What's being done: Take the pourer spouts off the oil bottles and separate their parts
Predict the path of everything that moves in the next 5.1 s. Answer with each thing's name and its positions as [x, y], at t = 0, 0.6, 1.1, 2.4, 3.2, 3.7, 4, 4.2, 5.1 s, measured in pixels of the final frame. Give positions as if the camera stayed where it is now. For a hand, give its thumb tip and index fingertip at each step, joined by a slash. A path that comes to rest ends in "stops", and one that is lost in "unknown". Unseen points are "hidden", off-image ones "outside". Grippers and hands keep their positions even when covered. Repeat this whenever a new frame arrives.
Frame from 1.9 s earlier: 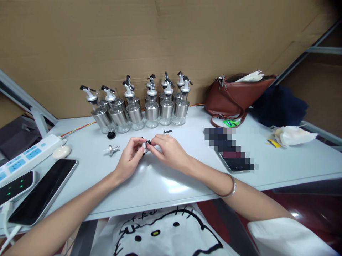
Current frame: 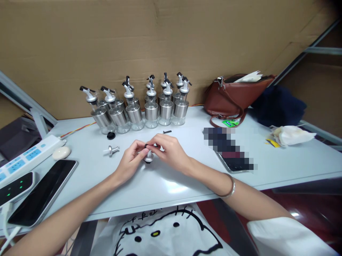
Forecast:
silver pourer spout with black lever and stopper: [149, 154] [147, 151] [145, 150] [146, 148] [148, 147] [150, 147] [152, 148] stops
left hand: [149, 149]/[147, 149] [147, 144]/[144, 145] [144, 142]/[142, 144] [143, 141]/[140, 144] [145, 142]/[140, 146] [146, 145]/[144, 148] [149, 149]/[149, 151] [149, 149]/[150, 153] [147, 145]/[144, 152]
right hand: [148, 146]/[148, 149] [150, 146]/[142, 145] [151, 145]/[141, 142] [142, 156]/[141, 141] [150, 156]/[141, 141] [155, 152]/[142, 141] [144, 157]/[144, 144] [144, 155]/[146, 145] [143, 159]/[144, 139]

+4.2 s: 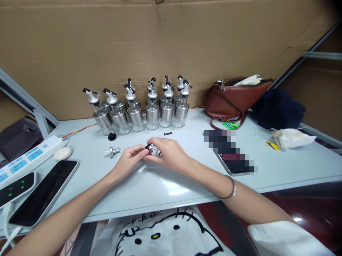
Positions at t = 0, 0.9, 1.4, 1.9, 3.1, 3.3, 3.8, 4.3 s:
left hand: [150, 150]/[151, 155] [148, 147]/[145, 154] [146, 144]/[144, 152] [152, 152]/[147, 159] [152, 150]/[148, 158] [152, 151]/[150, 159] stops
right hand: [145, 156]/[147, 146] [144, 161]/[145, 140] [144, 156]/[148, 135] [145, 159]/[149, 150] [146, 153]/[152, 135] [146, 158]/[149, 134] [149, 158]/[148, 136] [149, 158]/[150, 138]

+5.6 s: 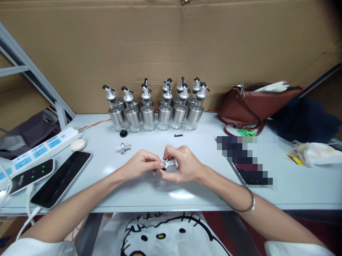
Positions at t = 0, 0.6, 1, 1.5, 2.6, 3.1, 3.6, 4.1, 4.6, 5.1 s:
silver pourer spout with black lever and stopper: [170, 164] [163, 153] [180, 149] [182, 132] [195, 119] [174, 132] [180, 128] [178, 137] [179, 149] [103, 88]
glass oil bottle with steel sleeve: [121, 107] [121, 107] [121, 107] [117, 106] [165, 145] [165, 156] [173, 158] [170, 161] [172, 164] [126, 117]
left hand: [166, 166]/[162, 173] [160, 148]/[156, 159] [129, 118]/[126, 114] [122, 100]/[117, 96] [174, 144]/[170, 137] [178, 171]/[164, 141] [183, 176]/[185, 147] [179, 180]/[185, 156] [183, 180]/[185, 157] [140, 128]/[127, 116]
right hand: [162, 169]/[167, 162] [161, 155]/[160, 151] [183, 130]/[178, 157] [183, 128]/[175, 131] [180, 146]/[186, 118] [167, 157]/[168, 131] [166, 150]/[177, 127] [165, 159]/[178, 141] [169, 155]/[177, 153] [182, 151]/[195, 130]

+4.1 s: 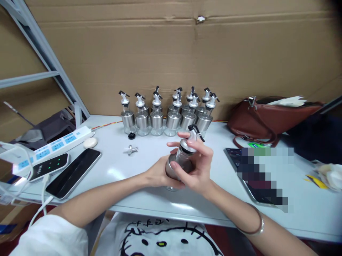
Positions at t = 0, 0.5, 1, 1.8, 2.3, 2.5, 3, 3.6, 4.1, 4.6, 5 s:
silver pourer spout with black lever and stopper: [190, 141] [190, 151] [126, 95] [120, 99] [126, 98] stops
glass oil bottle with steel sleeve: [177, 166] [178, 169] [141, 120] [126, 120] [129, 119] stops
glass oil bottle with steel sleeve: [128, 120] [128, 120] [128, 120] [130, 111] stops
silver pourer spout body: [130, 150] [130, 150] [130, 150] [130, 150] [130, 150] [130, 150] [132, 150] [161, 160] [161, 167] [171, 157] [170, 157]
left hand: [184, 186]/[192, 163] [188, 187]/[191, 164] [150, 131]/[138, 120] [131, 118]/[124, 115] [136, 129]/[125, 118] [134, 127]/[129, 127] [137, 142]/[139, 137] [165, 152]/[163, 144] [174, 164]/[169, 158] [175, 155]/[173, 166] [169, 151]/[166, 169]
right hand: [172, 163]/[187, 146] [176, 159]/[185, 158] [190, 157]/[204, 137] [193, 146]/[197, 131] [192, 145]/[194, 131] [194, 145]/[196, 131] [191, 143]/[192, 131] [167, 156]/[163, 154] [164, 160]/[160, 162] [173, 149]/[171, 153] [202, 172]/[196, 167]

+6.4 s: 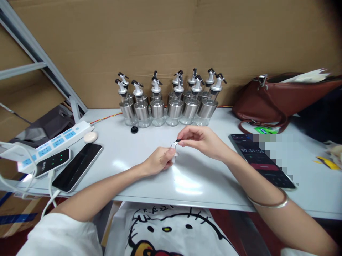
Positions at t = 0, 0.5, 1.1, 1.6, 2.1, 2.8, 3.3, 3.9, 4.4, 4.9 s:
silver pourer spout body: [174, 149] [174, 151] [174, 151] [175, 151] [176, 151] [181, 150] [181, 150] [185, 133] [180, 135] [182, 135]
black ribbed rubber stopper: [134, 129] [134, 129] [134, 129] [134, 129] [134, 129] [135, 130] [135, 130] [159, 130] [168, 135] [172, 137]
small black spout cap: [178, 141] [178, 142] [179, 144] [180, 145] [180, 145] [188, 142] [190, 141] [197, 130] [190, 137] hidden
left hand: [176, 146]/[169, 164] [177, 147]/[168, 166] [177, 148]/[184, 162] [178, 149]/[167, 170] [177, 149]/[167, 167] [132, 123]/[133, 124] [133, 126]/[134, 127] [156, 127]/[155, 131] [164, 132]/[163, 136] [169, 138]/[163, 136]
right hand: [177, 144]/[177, 141] [177, 145]/[177, 143] [180, 146]/[167, 146] [180, 145]/[172, 148] [179, 144]/[171, 147] [186, 142]/[181, 144] [188, 141]/[182, 143] [195, 132]/[189, 127] [189, 139]/[186, 131] [181, 137]/[182, 135]

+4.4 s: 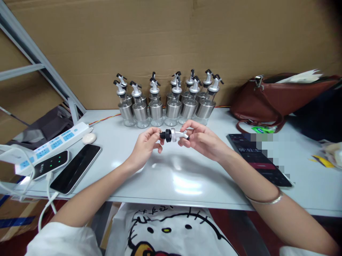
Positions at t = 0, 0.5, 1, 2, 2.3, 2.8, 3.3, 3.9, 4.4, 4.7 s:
silver pourer spout body: [178, 135] [180, 136] [180, 138] [179, 140] [174, 136] [173, 139] [172, 142] [171, 144] stops
black ribbed rubber stopper: [166, 135] [170, 138] [173, 140] [173, 141] [169, 137] [171, 143] [171, 146] [170, 147] stops
left hand: [163, 132]/[161, 136] [167, 139]/[162, 137] [169, 144]/[169, 137] [170, 145]/[169, 137] [169, 139]/[169, 134] [173, 142]/[170, 138] [173, 149]/[168, 143] [171, 150]/[166, 143] [171, 152]/[166, 142] [169, 152]/[165, 142]
right hand: [188, 139]/[184, 132] [179, 138]/[181, 135] [182, 141]/[185, 137] [179, 142]/[182, 139] [174, 139]/[172, 134] [171, 144]/[173, 139] [174, 150]/[172, 142] [174, 153]/[169, 146] [173, 153]/[169, 147] [173, 154]/[165, 145]

